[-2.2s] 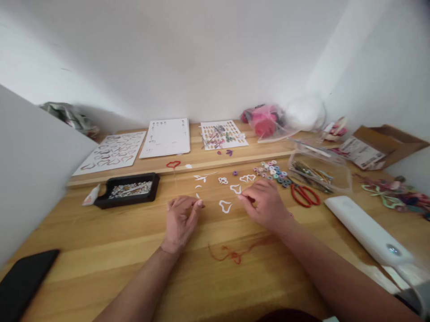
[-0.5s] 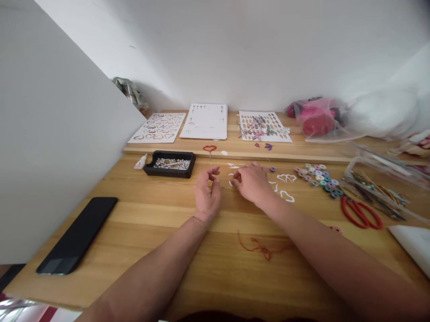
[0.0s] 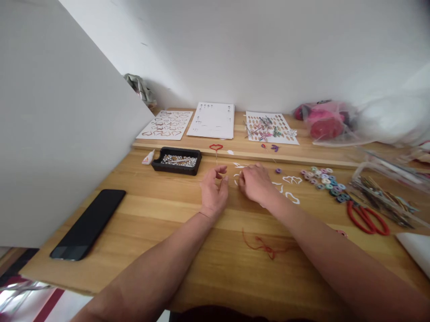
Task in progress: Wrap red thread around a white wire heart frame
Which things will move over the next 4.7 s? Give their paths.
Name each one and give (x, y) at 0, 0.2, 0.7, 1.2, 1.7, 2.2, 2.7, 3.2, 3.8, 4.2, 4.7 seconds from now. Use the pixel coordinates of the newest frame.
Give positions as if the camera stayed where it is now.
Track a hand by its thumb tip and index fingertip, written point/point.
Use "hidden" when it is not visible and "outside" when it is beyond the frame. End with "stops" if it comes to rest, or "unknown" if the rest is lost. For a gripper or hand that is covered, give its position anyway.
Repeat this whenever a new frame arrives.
left hand: (225, 177)/(225, 168) (225, 177)/(226, 168) (223, 177)/(226, 169) (223, 178)/(227, 170) (223, 178)/(226, 170) (223, 178)/(226, 170) (223, 178)/(227, 170) (224, 176)/(226, 170) (234, 179)/(232, 193) (232, 179)/(231, 191) (233, 176)/(232, 190)
right hand: (242, 177)/(242, 179) (248, 175)/(247, 179) (243, 179)/(243, 181) (251, 184)/(239, 183) (251, 183)/(240, 184) (251, 182)/(237, 180) (253, 182)/(241, 179) (251, 188)/(244, 190) (267, 258)/(273, 269) (272, 253)/(278, 264) (271, 250)/(280, 266)

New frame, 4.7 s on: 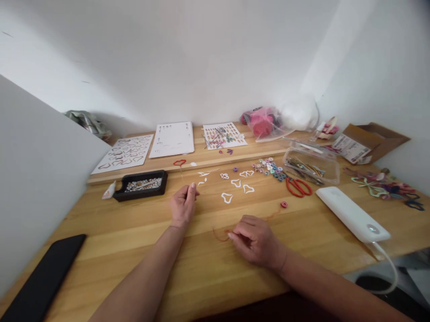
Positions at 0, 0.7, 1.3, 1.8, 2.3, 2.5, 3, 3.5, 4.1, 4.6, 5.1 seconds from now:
red thread-wrapped wire heart frame with stem: (179, 164) (177, 163) (179, 163) (180, 163) (181, 163) (182, 163) (181, 163) (179, 162) (217, 137) (295, 127) (287, 129)
left hand: (194, 184)/(198, 196) (185, 183)/(189, 179) (187, 182)/(191, 181) (188, 182)/(192, 181) (188, 183)/(191, 182) (188, 183)/(191, 182) (173, 181)/(178, 180) (178, 182)/(176, 181) (221, 159)/(216, 163) (292, 161)/(282, 159) (284, 162)/(276, 160)
right hand: (233, 235)/(242, 245) (205, 203)/(207, 209) (208, 256)/(222, 258) (209, 259)/(223, 261) (211, 260)/(227, 262) (212, 260)/(227, 261) (214, 257)/(228, 261) (216, 250)/(228, 256) (215, 248)/(225, 252) (215, 244)/(223, 247) (216, 241)/(226, 246)

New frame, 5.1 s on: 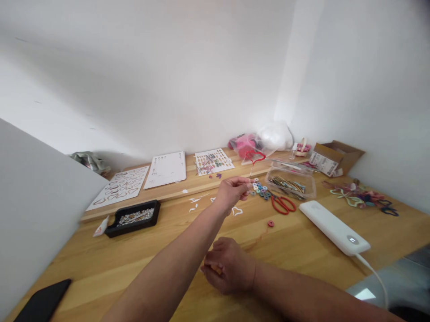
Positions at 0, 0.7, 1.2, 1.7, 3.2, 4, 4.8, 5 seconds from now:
red thread-wrapped wire heart frame with stem: (255, 157) (232, 163) (244, 185) (235, 201) (232, 198) (228, 212) stops
left hand: (257, 185)/(253, 183) (233, 189)/(230, 188) (240, 211)/(238, 212) (235, 194)/(233, 198) (232, 205)/(229, 203) (230, 202)/(227, 208) stops
right hand: (205, 272)/(216, 275) (228, 211)/(230, 220) (239, 190)/(240, 193) (230, 206)/(232, 211) (232, 200)/(234, 205) (229, 204)/(229, 207) (230, 206)/(234, 210) (229, 205)/(232, 210)

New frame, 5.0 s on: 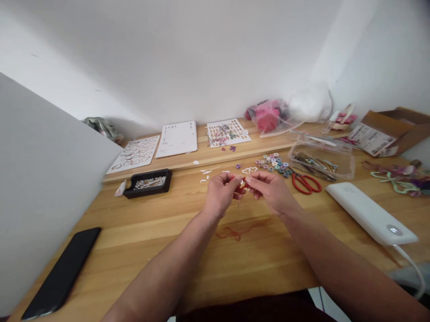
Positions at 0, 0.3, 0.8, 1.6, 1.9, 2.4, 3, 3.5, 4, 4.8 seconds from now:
red thread-wrapped wire heart frame with stem: (243, 189) (243, 190) (239, 183) (237, 178) (237, 180) (238, 178) (238, 179) (237, 180) (236, 179) (235, 183)
left hand: (244, 176)/(241, 182) (245, 176)/(240, 183) (238, 173)/(235, 182) (245, 184)/(237, 187) (244, 188)/(239, 191) (247, 185)/(239, 188) (245, 185)/(238, 189) (242, 186)/(238, 190) (241, 185)/(237, 190) (241, 186)/(236, 193)

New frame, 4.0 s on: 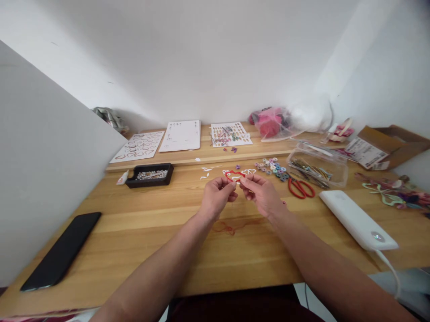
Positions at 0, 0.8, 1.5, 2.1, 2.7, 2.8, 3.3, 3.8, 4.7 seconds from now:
red thread-wrapped wire heart frame with stem: (235, 177) (233, 181) (235, 190) (233, 194) (233, 190) (233, 190) (232, 186) (232, 185) (235, 178)
left hand: (239, 182)/(235, 187) (239, 183)/(234, 190) (235, 182)/(234, 188) (234, 184)/(231, 193) (231, 179)/(232, 188) (231, 179)/(230, 187) (228, 175)/(225, 185) (226, 173)/(224, 185) (232, 177)/(232, 186)
right hand: (240, 178)/(244, 184) (237, 181)/(241, 186) (237, 184)/(240, 188) (235, 187)/(240, 191) (236, 184)/(241, 187) (236, 183)/(240, 186) (230, 190)/(232, 192) (229, 192)/(233, 193) (235, 185)/(239, 189)

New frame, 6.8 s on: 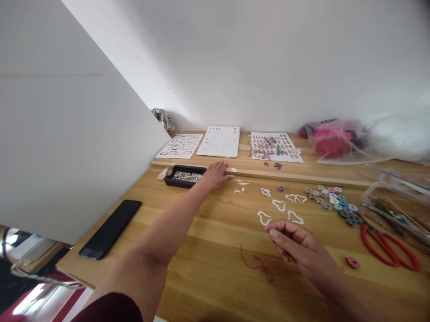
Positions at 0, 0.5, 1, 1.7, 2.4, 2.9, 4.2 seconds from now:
left hand: (232, 175)/(226, 164) (234, 179)/(227, 165) (224, 165)/(225, 164) (224, 171)/(225, 164) (220, 172)/(225, 163) (219, 176)/(225, 165) (218, 172)/(223, 164)

